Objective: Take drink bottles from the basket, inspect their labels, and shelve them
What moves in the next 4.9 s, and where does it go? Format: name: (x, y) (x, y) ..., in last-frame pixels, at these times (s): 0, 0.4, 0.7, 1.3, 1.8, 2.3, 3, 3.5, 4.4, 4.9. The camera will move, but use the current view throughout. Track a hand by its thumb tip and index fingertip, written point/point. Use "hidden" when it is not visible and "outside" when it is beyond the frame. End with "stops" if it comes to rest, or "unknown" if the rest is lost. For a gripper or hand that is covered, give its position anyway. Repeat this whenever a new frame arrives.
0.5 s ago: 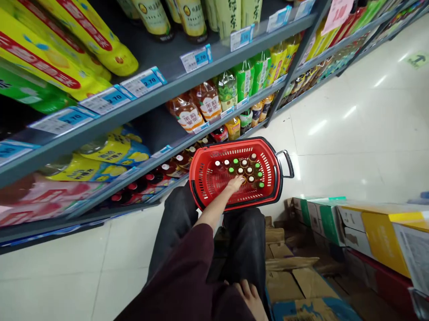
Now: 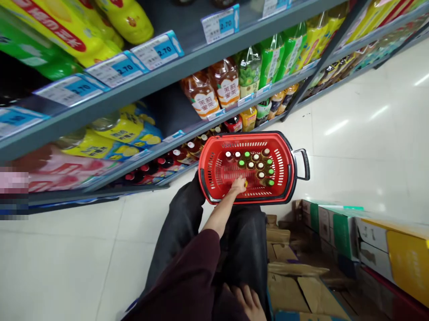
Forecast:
yellow drink bottle with white cap: (245, 185) (221, 192) (185, 257) hidden hidden hidden hidden hidden hidden hidden
left hand: (246, 187)/(245, 181) (223, 190)/(224, 186) (194, 224)/(196, 225) outside outside outside/(243, 298) outside/(248, 296) outside/(248, 283) outside/(248, 301) outside/(249, 303)
right hand: (232, 305)/(219, 286) (231, 302)/(223, 277) (222, 307)/(219, 275) outside outside outside outside/(245, 308) outside/(250, 315) outside/(242, 311) outside/(245, 319)

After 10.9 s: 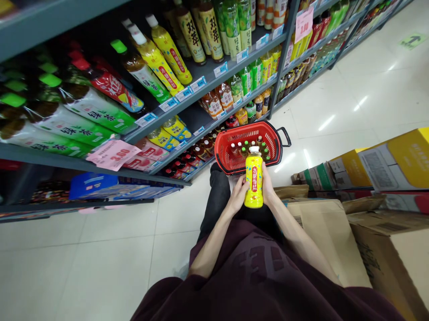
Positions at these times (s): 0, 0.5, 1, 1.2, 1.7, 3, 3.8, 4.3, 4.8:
yellow drink bottle with white cap: (254, 178) (254, 178) (256, 175) (257, 174) (257, 174) (264, 180) (259, 182) stops
left hand: (249, 182)/(251, 175) (249, 181)/(251, 175) (254, 194)/(245, 179) (259, 203)/(247, 184) (260, 200)/(252, 188) (258, 199)/(268, 204) (263, 207)/(261, 201) (262, 204)/(261, 199) (265, 207)/(260, 201)
right hand: (263, 161)/(250, 170) (263, 161)/(250, 172) (269, 159)/(251, 168) (271, 159)/(254, 166) (270, 159)/(254, 164) (279, 159)/(258, 160) (258, 165)/(251, 165) (265, 160)/(255, 163) (270, 158)/(254, 162)

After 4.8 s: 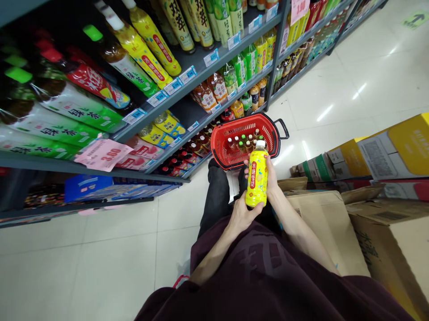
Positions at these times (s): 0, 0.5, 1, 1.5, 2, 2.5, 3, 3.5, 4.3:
yellow drink bottle with white cap: (257, 176) (257, 175) (258, 175) (253, 176) (253, 175) (255, 176) (256, 177) (255, 177) (249, 181)
left hand: (263, 203)/(258, 196) (263, 202)/(257, 196) (264, 203)/(258, 195) (258, 201)/(251, 194) (259, 201)/(251, 193) (259, 202)/(252, 193) (250, 192)/(256, 187) (251, 194)/(254, 190) (256, 200)/(246, 193)
right hand: (267, 152)/(251, 157) (267, 152)/(253, 158) (268, 152)/(254, 158) (251, 165)/(249, 161) (252, 166)/(249, 161) (254, 164)/(250, 163) (256, 166)/(251, 161) (256, 163)/(250, 162) (242, 171)/(248, 157)

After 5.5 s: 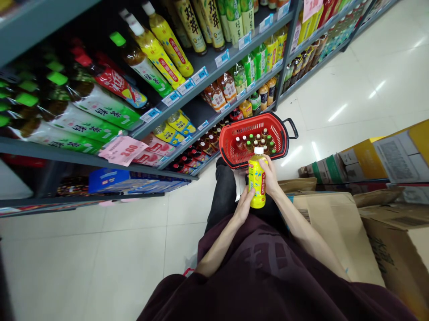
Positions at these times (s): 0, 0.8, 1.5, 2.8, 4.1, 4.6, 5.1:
yellow drink bottle with white cap: (257, 179) (257, 186) (263, 192) (262, 192) (260, 194) (261, 193) (257, 195)
left hand: (254, 188)/(257, 184) (256, 194)/(260, 188) (254, 193)/(270, 201) (266, 200)/(268, 194) (267, 211)/(269, 202) (271, 213)/(269, 200) (260, 216)/(267, 200)
right hand: (259, 160)/(258, 156) (255, 162)/(256, 162) (272, 153)/(266, 164) (266, 155)/(259, 165) (265, 152)/(257, 164) (267, 151)/(258, 164) (262, 154)/(254, 165)

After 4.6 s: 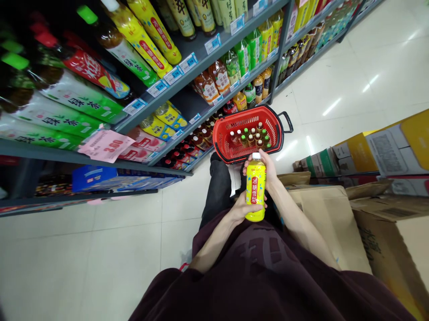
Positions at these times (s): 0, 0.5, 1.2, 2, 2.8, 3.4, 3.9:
yellow drink bottle with white cap: (255, 189) (251, 191) (250, 197) (250, 192) (254, 188) (253, 189) (252, 193)
left hand: (265, 208)/(263, 196) (253, 212)/(261, 196) (237, 199)/(256, 201) (246, 206)/(259, 195) (262, 203)/(261, 195) (263, 203)/(262, 196) (263, 206)/(259, 197)
right hand: (261, 146)/(251, 159) (255, 149)/(248, 160) (258, 149)/(251, 158) (253, 150)/(248, 157) (252, 151)/(247, 161) (252, 153)/(247, 163) (251, 156)/(246, 165)

